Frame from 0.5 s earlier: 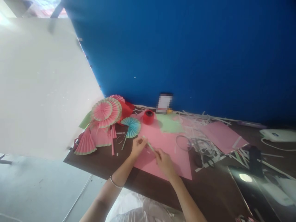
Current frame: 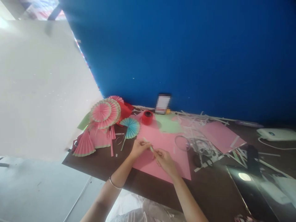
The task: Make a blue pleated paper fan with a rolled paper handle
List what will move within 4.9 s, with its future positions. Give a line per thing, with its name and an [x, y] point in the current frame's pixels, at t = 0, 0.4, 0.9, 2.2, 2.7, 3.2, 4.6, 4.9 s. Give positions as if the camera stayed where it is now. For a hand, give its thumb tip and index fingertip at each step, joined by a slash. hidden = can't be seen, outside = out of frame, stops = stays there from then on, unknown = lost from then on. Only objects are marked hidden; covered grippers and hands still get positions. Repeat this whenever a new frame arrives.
left hand: [151, 143]/[149, 145] [145, 137]/[147, 140] [144, 136]/[146, 137] [157, 151]/[159, 148] [147, 154]/[150, 152] [145, 150]/[148, 149] [144, 147]/[148, 145] [145, 147]/[147, 145]
right hand: [153, 150]/[154, 157] [154, 152]/[156, 158] [156, 154]/[156, 158] [163, 154]/[158, 152] [163, 153]/[159, 154] [156, 151]/[155, 152] [151, 147]/[151, 150] [150, 147]/[151, 150]

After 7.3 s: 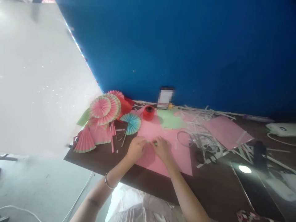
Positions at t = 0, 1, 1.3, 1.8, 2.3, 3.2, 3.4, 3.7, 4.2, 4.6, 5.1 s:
light green rolled paper stick: [149, 142] [154, 144] [155, 143] [156, 144] [155, 144] [158, 146] stops
left hand: [142, 144]/[147, 141] [147, 151]/[150, 142] [148, 151]/[152, 143] [151, 151]/[152, 143] [156, 155]/[156, 143] [162, 157]/[159, 143] [163, 158]/[161, 143] [162, 157]/[163, 142] stops
right hand: [151, 140]/[153, 143] [155, 142]/[159, 145] [156, 142]/[159, 145] [159, 143]/[162, 146] [159, 143]/[161, 145] [165, 145]/[167, 148] [166, 145]/[167, 148] [166, 144]/[168, 144] [168, 145]/[171, 144] [166, 147]/[168, 148] [166, 146]/[168, 149]

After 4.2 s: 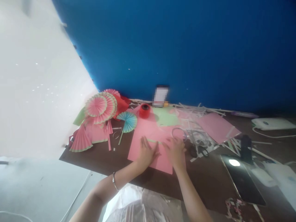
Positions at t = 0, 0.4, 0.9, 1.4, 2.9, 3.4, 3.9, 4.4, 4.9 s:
light green rolled paper stick: [156, 142] [156, 141] [156, 141] [156, 141] [157, 140] [157, 141] [157, 143] [156, 144] [153, 147]
left hand: [159, 153]/[159, 139] [159, 152]/[159, 139] [158, 152]/[161, 140] [158, 152]/[161, 140] [152, 140]/[155, 140] [151, 142]/[153, 143] [147, 143]/[152, 143] [152, 143]/[153, 143] [152, 152]/[153, 150]
right hand: [164, 142]/[167, 140] [162, 143]/[164, 144] [163, 142]/[164, 145] [163, 142]/[162, 142] [164, 145]/[160, 145] [165, 146]/[160, 146] [163, 143]/[161, 144] [161, 144]/[161, 146] [161, 139]/[160, 138]

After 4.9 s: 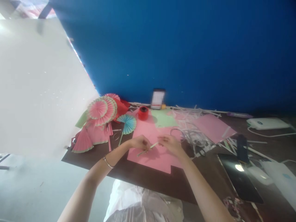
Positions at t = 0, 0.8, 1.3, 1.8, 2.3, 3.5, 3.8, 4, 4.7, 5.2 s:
light green rolled paper stick: [151, 147] [149, 150] [152, 150] [152, 152] [151, 152] [152, 154] [154, 148] [154, 144] [152, 142] [154, 140]
left hand: [150, 151]/[151, 150] [154, 151]/[152, 150] [153, 152]/[153, 152] [156, 152]/[153, 152] [155, 152]/[152, 152] [159, 147]/[158, 149] [155, 141]/[155, 142] [151, 135]/[152, 138] [148, 134]/[149, 137] [151, 136]/[152, 135]
right hand: [159, 139]/[158, 138] [158, 138]/[158, 146] [160, 140]/[156, 138] [159, 139]/[157, 140] [159, 140]/[158, 140] [159, 140]/[158, 143] [157, 139]/[158, 137] [152, 144]/[155, 141] [153, 142]/[153, 144] [155, 139]/[155, 141]

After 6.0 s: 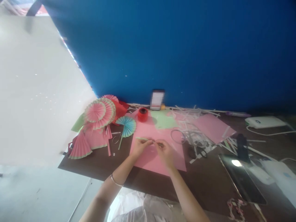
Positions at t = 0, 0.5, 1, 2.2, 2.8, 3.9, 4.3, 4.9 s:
light green rolled paper stick: [153, 141] [151, 140] [151, 139] [149, 142] [152, 144] [152, 148] [154, 146] [156, 150]
thin roll of double-sided tape: [178, 136] [178, 136] [178, 136] [178, 136] [178, 136] [163, 146] [161, 147] [160, 144]
left hand: [153, 141]/[152, 139] [152, 141]/[152, 138] [144, 132]/[148, 135] [138, 130]/[139, 130] [150, 139]/[152, 137] [154, 146]/[153, 148] [157, 149]/[159, 150] [159, 155]/[162, 155]
right hand: [155, 142]/[155, 143] [156, 141]/[156, 143] [158, 140]/[158, 137] [157, 146]/[155, 148] [157, 147]/[155, 146] [172, 145]/[168, 145] [163, 143]/[162, 141] [170, 141]/[168, 140]

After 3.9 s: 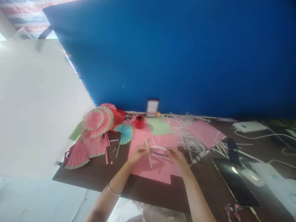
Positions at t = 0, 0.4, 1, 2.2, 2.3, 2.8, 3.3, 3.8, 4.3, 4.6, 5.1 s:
light green rolled paper stick: [149, 154] [150, 152] [153, 156] [156, 163] [156, 163] [149, 152] [150, 149] [151, 150] [152, 152] [152, 157] [151, 156]
thin roll of double-sided tape: [159, 152] [157, 153] [157, 150] [154, 152] [154, 152] [162, 150] [160, 169] [160, 167] [162, 168] stops
left hand: [150, 152]/[150, 154] [154, 155]/[155, 156] [155, 161]/[158, 161] [155, 165]/[160, 166] [155, 165]/[160, 166] [150, 151]/[150, 151] [149, 150]/[151, 155] [150, 150]/[151, 156] [152, 153]/[152, 155] [154, 161]/[152, 157] [155, 159]/[155, 151]
right hand: [167, 150]/[164, 151] [159, 149]/[158, 146] [165, 146]/[164, 145] [161, 144]/[159, 143] [161, 144]/[160, 143] [172, 142]/[174, 142] [154, 153]/[152, 148] [154, 151]/[152, 149] [154, 150]/[155, 152] [155, 150]/[156, 155] [159, 156]/[159, 153]

